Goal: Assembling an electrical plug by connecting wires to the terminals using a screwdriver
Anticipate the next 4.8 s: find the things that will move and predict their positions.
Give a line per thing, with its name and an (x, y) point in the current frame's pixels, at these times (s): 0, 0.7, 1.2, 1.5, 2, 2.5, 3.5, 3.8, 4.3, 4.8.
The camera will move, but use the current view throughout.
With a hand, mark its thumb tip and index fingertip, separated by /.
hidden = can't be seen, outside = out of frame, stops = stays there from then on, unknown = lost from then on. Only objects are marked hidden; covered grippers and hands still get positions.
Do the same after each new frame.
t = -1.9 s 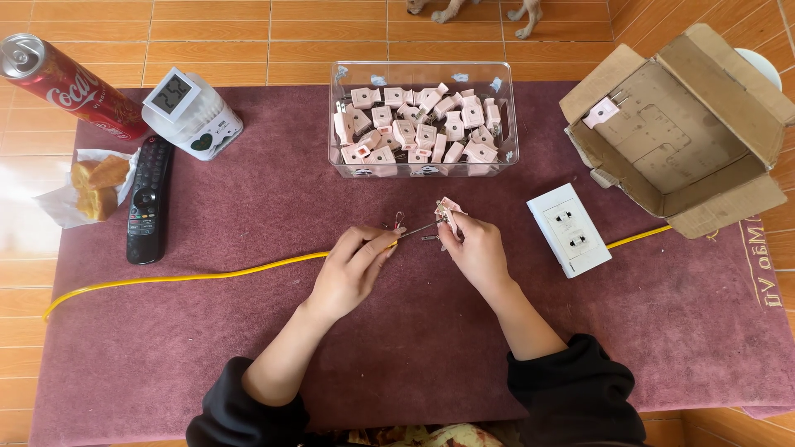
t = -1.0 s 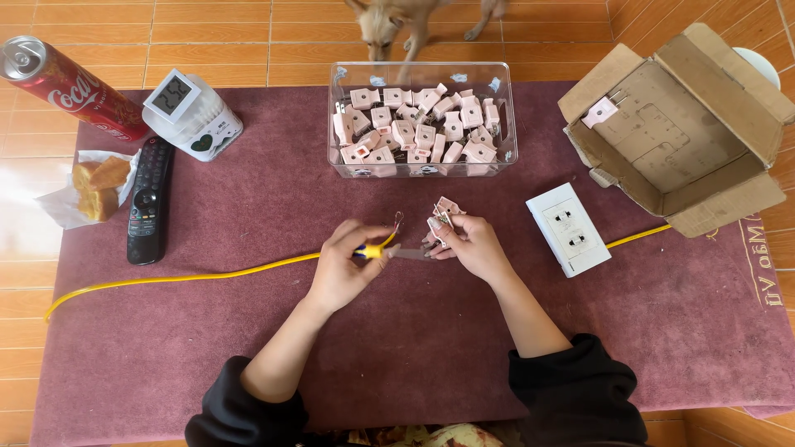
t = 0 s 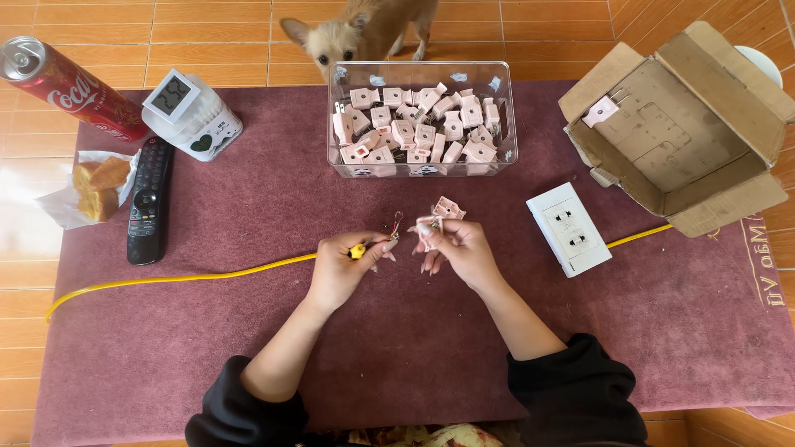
yellow-handled screwdriver: (361, 250) (363, 245) (367, 247) (374, 253) (383, 255) (376, 234) (392, 249) (391, 244) (387, 239) (387, 239)
pink plug body with metal prongs: (429, 230) (417, 250) (415, 260) (410, 264) (415, 281) (448, 213) stops
left hand: (387, 246)/(387, 239) (388, 247)/(393, 237) (394, 254)/(392, 254) (396, 256)/(393, 257) (399, 263)/(397, 255) (383, 244)/(380, 224) (390, 252)/(391, 244) (384, 248)/(387, 246) (390, 247)/(401, 237) (384, 242)/(380, 215)
right hand: (427, 228)/(420, 228) (419, 238)/(412, 251) (412, 249)/(408, 263) (407, 267)/(408, 271) (409, 281)/(401, 277) (440, 214)/(443, 206) (444, 220)/(446, 208) stops

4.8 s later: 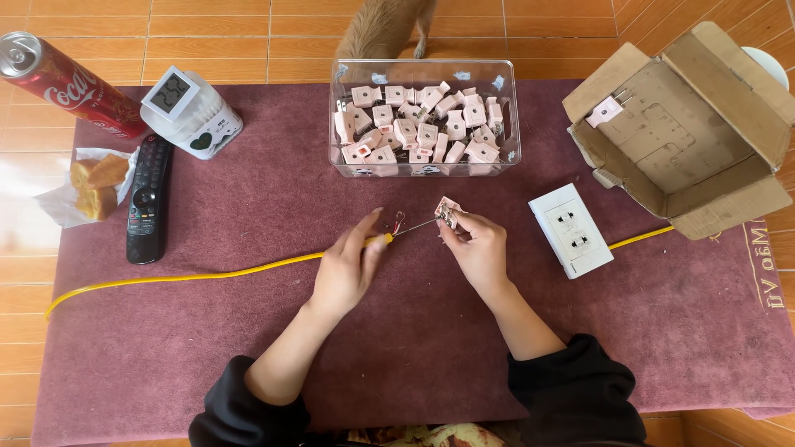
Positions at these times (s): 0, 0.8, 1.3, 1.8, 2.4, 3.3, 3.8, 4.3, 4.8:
yellow-handled screwdriver: (386, 238) (384, 240) (405, 267) (395, 269) stops
pink plug body with metal prongs: (447, 216) (464, 206) (459, 212) (431, 237) (435, 227) (414, 248) (418, 269) (417, 294) (412, 252)
pink plug cover: (447, 204) (447, 204) (438, 206) (409, 238) (398, 240) (410, 250) (413, 272) (418, 298) (413, 252)
left hand: (383, 241)/(380, 215) (386, 243)/(388, 229) (405, 274)/(410, 260) (404, 256)/(406, 228) (399, 253)/(393, 222) (405, 263)/(411, 240) (399, 271)/(405, 221) (404, 299)/(416, 269) (397, 256)/(388, 220)
right hand: (443, 221)/(446, 208) (458, 204)/(462, 196) (454, 208)/(456, 205) (434, 229)/(427, 235) (432, 222)/(427, 222) (411, 259)/(408, 236) (425, 269)/(413, 272) (423, 288)/(422, 299) (424, 265)/(418, 249)

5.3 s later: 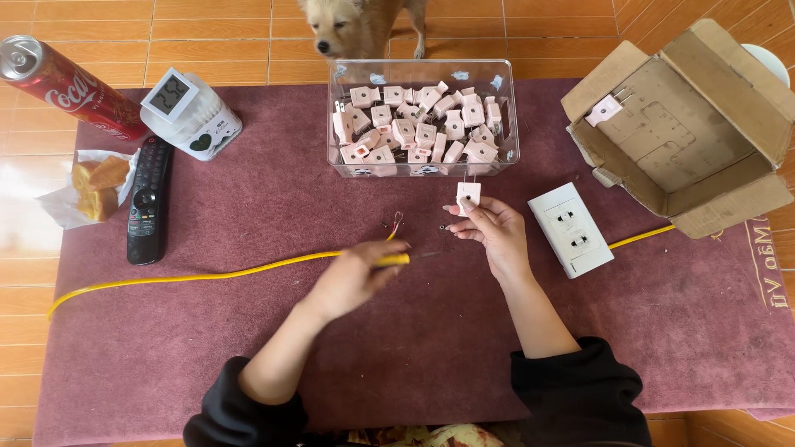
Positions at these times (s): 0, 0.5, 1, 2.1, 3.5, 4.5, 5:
yellow-handled screwdriver: (395, 260) (352, 243) (344, 237) (363, 234) (389, 245) (374, 229) (373, 231)
pink plug body with metal prongs: (468, 196) (463, 199) (448, 209) (430, 225) (479, 197) (448, 217) (465, 201)
pink plug cover: (468, 196) (463, 199) (448, 209) (430, 225) (479, 197) (448, 217) (465, 201)
small dark screw: (385, 223) (385, 223) (385, 223) (426, 226) hidden hidden hidden
left hand: (393, 272)/(403, 250) (376, 243)/(370, 237) (364, 230)/(356, 226) (354, 232)/(362, 226) (397, 251)/(401, 236) (369, 230)/(379, 220) (377, 243)/(381, 221)
right hand: (466, 203)/(464, 202) (461, 203)/(460, 206) (444, 218)/(447, 214) (432, 239)/(430, 230) (480, 199)/(476, 199) (450, 224)/(442, 218) (459, 211)/(466, 202)

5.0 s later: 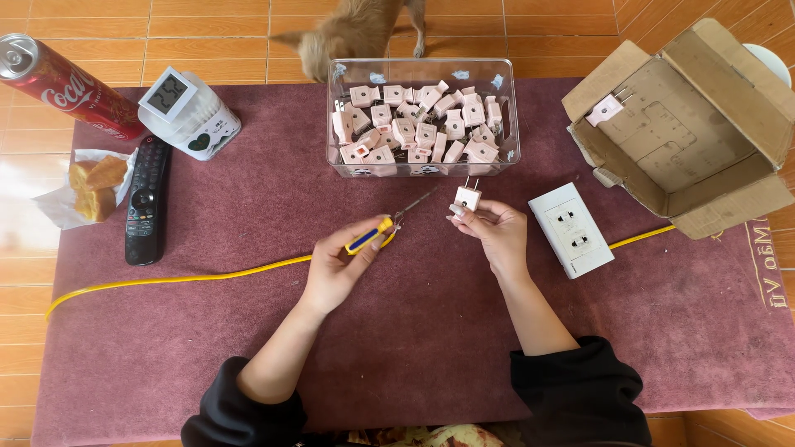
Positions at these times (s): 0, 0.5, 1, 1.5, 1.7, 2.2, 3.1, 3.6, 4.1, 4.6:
yellow-handled screwdriver: (376, 231) (388, 255) (390, 255) (390, 255) (392, 255) (387, 252) (395, 249) (393, 252) (398, 251) (388, 246)
pink plug body with metal prongs: (466, 201) (451, 207) (448, 209) (447, 210) (444, 211) (443, 211) (451, 205) (451, 209) (446, 210) (442, 212)
pink plug cover: (466, 201) (451, 207) (448, 209) (445, 212) (442, 212) (440, 212) (450, 207) (450, 210) (444, 212) (440, 213)
left hand: (378, 243)/(382, 221) (389, 259)/(397, 241) (390, 259)/(398, 244) (391, 258)/(398, 244) (392, 260)/(397, 247) (391, 257)/(411, 243) (398, 254)/(403, 239) (387, 254)/(393, 245) (392, 262)/(397, 249) (397, 253)/(394, 228)
right hand: (459, 211)/(467, 202) (447, 221)/(450, 208) (445, 225)/(450, 209) (445, 226)/(448, 212) (443, 229)/(450, 213) (443, 228)/(451, 209) (447, 221)/(455, 207) (448, 226)/(456, 212) stops

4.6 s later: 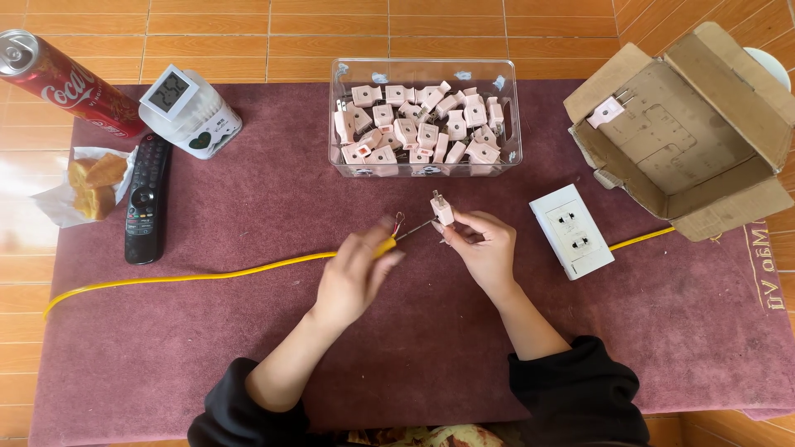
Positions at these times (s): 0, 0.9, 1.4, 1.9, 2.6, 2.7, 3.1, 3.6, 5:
left hand: (398, 253)/(394, 228) (390, 257)/(408, 247) (396, 257)/(405, 243) (389, 257)/(405, 246) (392, 253)/(403, 243) (402, 251)/(408, 240) (404, 253)/(391, 222) (377, 238)/(372, 205) (399, 262)/(412, 261)

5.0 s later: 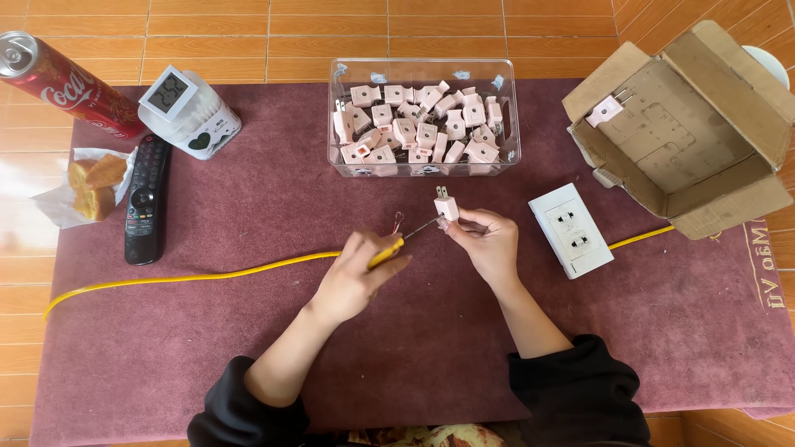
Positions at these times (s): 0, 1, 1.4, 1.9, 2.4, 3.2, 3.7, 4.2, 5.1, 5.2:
yellow-handled screwdriver: (393, 248) (393, 245) (392, 246) (396, 247) (391, 273) (408, 260) (403, 254) (402, 252) (382, 251) (384, 248)
pink plug body with metal prongs: (446, 209) (445, 211) (443, 212) (447, 212) (434, 216) (460, 197) (459, 201) (455, 206) (438, 216) (437, 216)
pink plug cover: (445, 210) (443, 212) (442, 214) (444, 213) (433, 217) (460, 197) (459, 201) (453, 207) (436, 217) (435, 217)
left hand: (398, 262)/(411, 261) (394, 255)/(409, 249) (401, 256)/(408, 252) (396, 258)/(407, 257) (402, 247)/(403, 222) (415, 274)/(421, 255) (409, 263)/(417, 237) (395, 250)/(414, 257) (368, 226)/(388, 231) (381, 238)/(387, 221)
right hand: (444, 224)/(454, 207) (446, 228)/(455, 211) (440, 228)/(451, 214) (447, 229)/(455, 213) (438, 228)/(447, 215) (453, 209)/(462, 201) (451, 215)/(457, 202) (447, 222)/(460, 209) (443, 223)/(450, 216) (439, 223)/(448, 218)

